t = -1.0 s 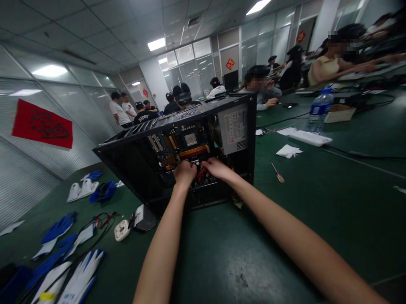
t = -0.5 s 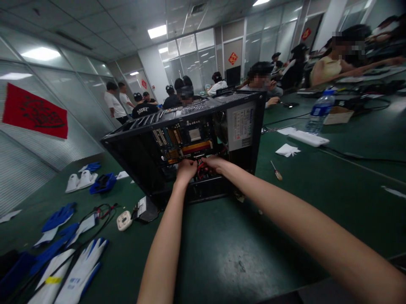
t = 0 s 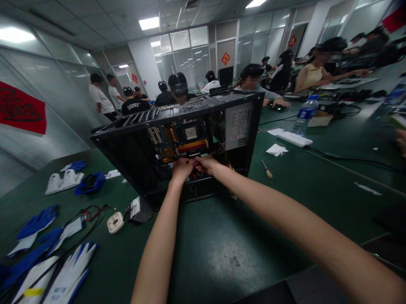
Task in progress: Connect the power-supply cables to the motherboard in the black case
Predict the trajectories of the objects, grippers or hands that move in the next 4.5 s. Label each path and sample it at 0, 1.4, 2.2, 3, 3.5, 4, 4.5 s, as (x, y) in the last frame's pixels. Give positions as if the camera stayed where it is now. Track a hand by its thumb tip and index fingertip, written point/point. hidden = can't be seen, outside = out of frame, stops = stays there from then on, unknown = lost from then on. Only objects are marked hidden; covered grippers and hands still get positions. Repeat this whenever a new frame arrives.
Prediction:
left hand: (192, 160)/(194, 166) (195, 171)/(196, 169) (196, 166)/(195, 167) (196, 168)/(194, 171) (197, 167)/(194, 171) stops
right hand: (196, 157)/(195, 160) (199, 166)/(200, 171) (199, 162)/(199, 163) (198, 169)/(196, 171) (199, 170)/(201, 172) (204, 175)/(206, 172) (195, 161)/(199, 167)

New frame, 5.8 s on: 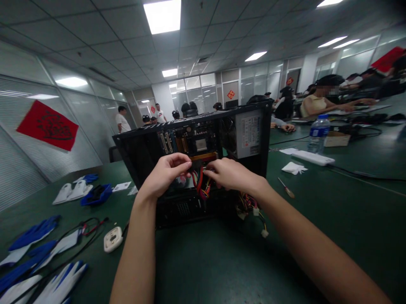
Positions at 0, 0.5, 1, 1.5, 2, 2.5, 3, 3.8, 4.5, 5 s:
multicolored power cable bundle with black connector: (203, 181) (206, 174) (217, 165) (206, 155) (207, 153) (205, 152) (204, 157) (201, 161) stops
left hand: (195, 165)/(191, 165) (199, 162)/(196, 158) (208, 160)/(202, 150) (200, 158)/(197, 147) (201, 158)/(199, 145) (201, 156)/(198, 160) (199, 161)/(196, 166) (197, 167)/(194, 172) (202, 161)/(198, 166) (205, 166)/(199, 161)
right hand: (203, 173)/(207, 178) (199, 163)/(200, 170) (211, 149)/(209, 161) (199, 152)/(201, 159) (198, 159)/(198, 158) (198, 161)/(202, 164) (194, 168)/(198, 168) (193, 174)/(196, 174) (195, 174)/(199, 176) (197, 172)/(200, 174)

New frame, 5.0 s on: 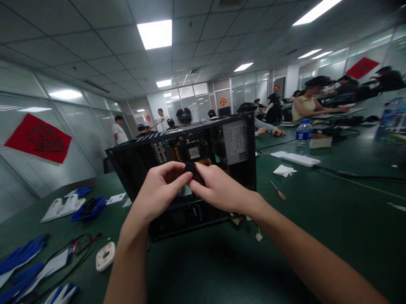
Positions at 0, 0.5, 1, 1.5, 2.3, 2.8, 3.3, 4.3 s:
multicolored power cable bundle with black connector: (193, 171) (190, 168) (190, 169) (193, 167) (195, 167) (204, 171) (206, 171) (205, 181)
left hand: (194, 176)/(190, 171) (190, 176)/(185, 170) (189, 176)/(184, 171) (189, 172)/(187, 169) (191, 170)/(189, 165) (199, 167)/(201, 174) (201, 164)/(201, 166) (195, 176)/(198, 183)
right hand: (188, 181)/(192, 183) (190, 175)/(194, 173) (189, 177)/(192, 174) (191, 174)/(192, 173) (191, 171)/(192, 175) (200, 150)/(201, 168) (202, 149)/(204, 164) (204, 165)/(207, 174)

